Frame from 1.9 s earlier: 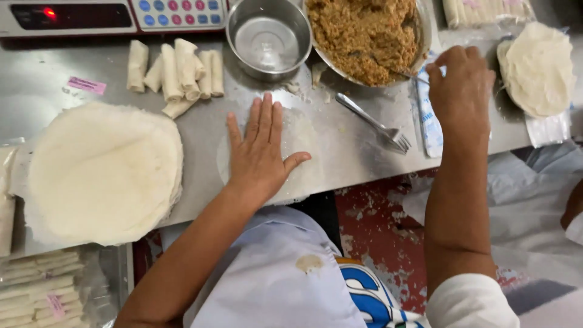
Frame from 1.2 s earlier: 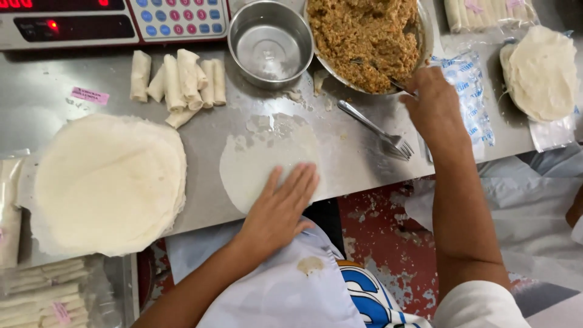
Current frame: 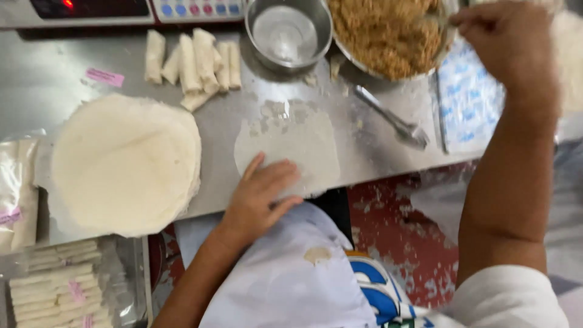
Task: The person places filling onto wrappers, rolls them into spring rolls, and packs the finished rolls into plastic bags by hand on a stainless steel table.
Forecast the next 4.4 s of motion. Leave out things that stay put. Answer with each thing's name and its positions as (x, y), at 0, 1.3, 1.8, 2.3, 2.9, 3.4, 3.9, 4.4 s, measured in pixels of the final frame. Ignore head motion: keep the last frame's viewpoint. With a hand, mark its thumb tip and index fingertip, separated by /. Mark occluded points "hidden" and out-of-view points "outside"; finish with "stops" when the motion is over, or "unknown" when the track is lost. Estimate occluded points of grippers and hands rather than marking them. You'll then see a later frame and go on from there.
spring roll wrapper (filled and rolled): (287, 150) (284, 153) (283, 138) (284, 139) (282, 135) (271, 136) (281, 129) (279, 129)
metal serving fork: (442, 22) (397, 46) (412, 67) stops
left hand: (299, 197)/(297, 175) (279, 186)/(287, 199) (279, 130)/(284, 124) (279, 161)/(285, 156) (295, 153)/(297, 148) (248, 157)/(249, 155) (291, 155)/(293, 144) (290, 157)/(294, 152)
right hand: (461, 28)/(453, 20) (413, 30)/(404, 34) (284, 163)/(288, 142) (312, 158)/(307, 146) (318, 139)/(319, 137) (289, 154)/(284, 147) (304, 135)/(287, 116) (285, 143)/(261, 131)

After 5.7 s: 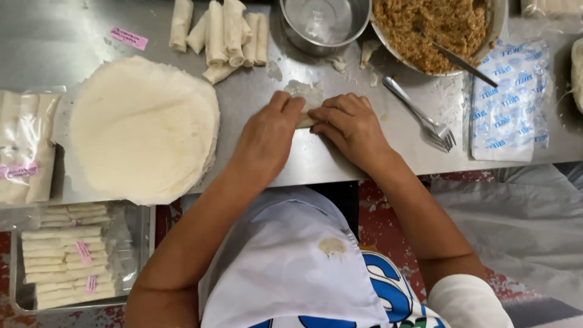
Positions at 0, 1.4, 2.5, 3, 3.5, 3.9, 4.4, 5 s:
spring roll wrapper (filled and rolled): (305, 111) (306, 121) (311, 123) (188, 12) (190, 18) stops
spring roll wrapper (filled and rolled): (144, 130) (144, 130) (144, 130) (144, 130) (144, 130) (142, 131) (272, 152) (312, 149)
left hand: (294, 116)/(300, 116) (289, 125)/(300, 116) (313, 139)/(312, 104) (215, 39)/(205, 2) (188, 146)/(167, 118) (170, 148)/(168, 143) (236, 109)/(249, 107) (290, 100)/(288, 69)
right hand: (312, 124)/(312, 113) (312, 125)/(314, 114) (318, 129)/(314, 109) (272, 155)/(281, 104) (274, 152)/(278, 116) (273, 151)/(276, 116) (324, 137)/(311, 113) (357, 118)/(365, 100)

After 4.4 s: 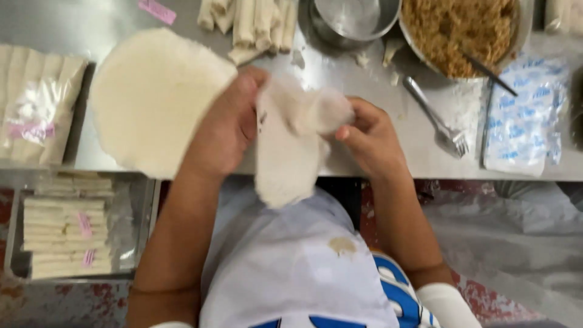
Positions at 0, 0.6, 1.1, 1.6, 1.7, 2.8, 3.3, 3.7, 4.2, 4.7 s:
spring roll wrapper (filled and rolled): (293, 137) (329, 138) (320, 134) (320, 134) (320, 134) (347, 141) (318, 123) stops
left hand: (262, 90)/(274, 90) (311, 89)/(312, 58) (322, 167)/(285, 114) (294, 167)/(319, 154) (292, 170)/(314, 159) (349, 171)/(355, 115) (289, 97)/(287, 78) (311, 126)/(285, 87) (307, 128)/(283, 88) (327, 127)/(312, 82)
right hand: (343, 128)/(330, 104) (375, 113)/(384, 96) (319, 127)/(336, 83) unknown

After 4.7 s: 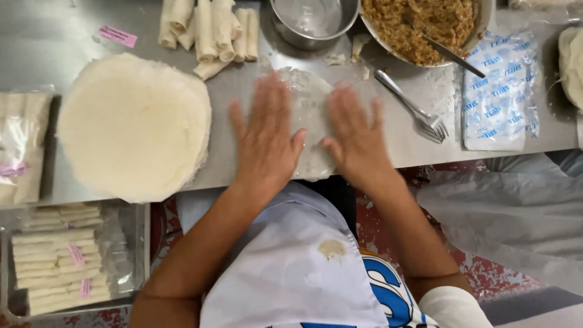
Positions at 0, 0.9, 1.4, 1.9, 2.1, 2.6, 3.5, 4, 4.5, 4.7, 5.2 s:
metal serving fork: (446, 53) (480, 3) outside outside outside hidden hidden hidden (473, 20) (359, 120) (340, 138)
left hand: (307, 127)/(285, 84) (333, 184)/(341, 115) (312, 178)/(311, 159) (317, 180)/(316, 155) (315, 179)/(317, 156) (313, 179)/(315, 156) (300, 164)/(299, 144) (300, 166)/(298, 140) (262, 142)/(266, 117) (271, 137)/(300, 102) (267, 154)/(292, 113)
right hand: (321, 139)/(330, 97) (553, 12)/outside outside outside outside (526, 4)/(515, 9) unknown

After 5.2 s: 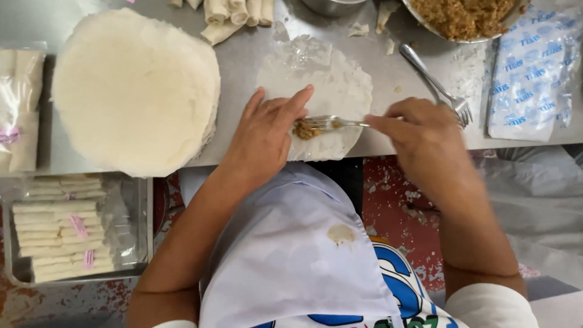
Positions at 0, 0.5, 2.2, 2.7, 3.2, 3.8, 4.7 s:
spring roll wrapper (filled and rolled): (314, 98) (314, 98) (322, 82) (310, 88) (316, 83) (312, 88) (308, 74)
metal serving fork: (357, 123) hidden (496, 29) stops
left hand: (276, 135)/(307, 92) (311, 166)/(311, 138) (306, 90)/(312, 84) (306, 124)/(317, 107) (316, 102)/(319, 100) (284, 116)/(285, 91) (309, 110)/(316, 99)
right hand: (391, 123)/(370, 119) outside (424, 72)/(420, 61) (310, 126)/(316, 123) (342, 112)/(336, 106) (362, 108)/(361, 94) (326, 104)/(326, 87)

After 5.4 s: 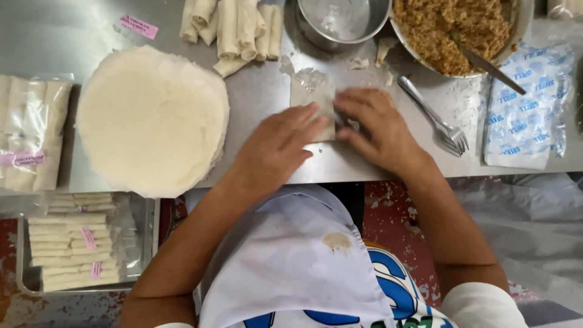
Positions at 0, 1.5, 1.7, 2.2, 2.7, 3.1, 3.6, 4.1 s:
spring roll wrapper (filled and rolled): (312, 108) (313, 92) (313, 94) (316, 86) (312, 75) (294, 61) (201, 1) (202, 22)
clear plastic bag: hidden hidden hidden hidden hidden hidden (534, 121) (519, 170)
left hand: (315, 146)/(324, 119) (295, 101)/(300, 95) (294, 101)/(298, 100) (298, 86)/(302, 91) (320, 81)/(319, 67) (293, 68)/(295, 63) (211, 37)/outside (327, 188)/(324, 161)
right hand: (336, 133)/(331, 102) (320, 106)/(320, 90) (321, 105)/(322, 90) (332, 81)/(324, 78) (350, 116)/(352, 94) (424, 130)/(430, 122) (519, 160)/(527, 159) (511, 165)/(513, 175)

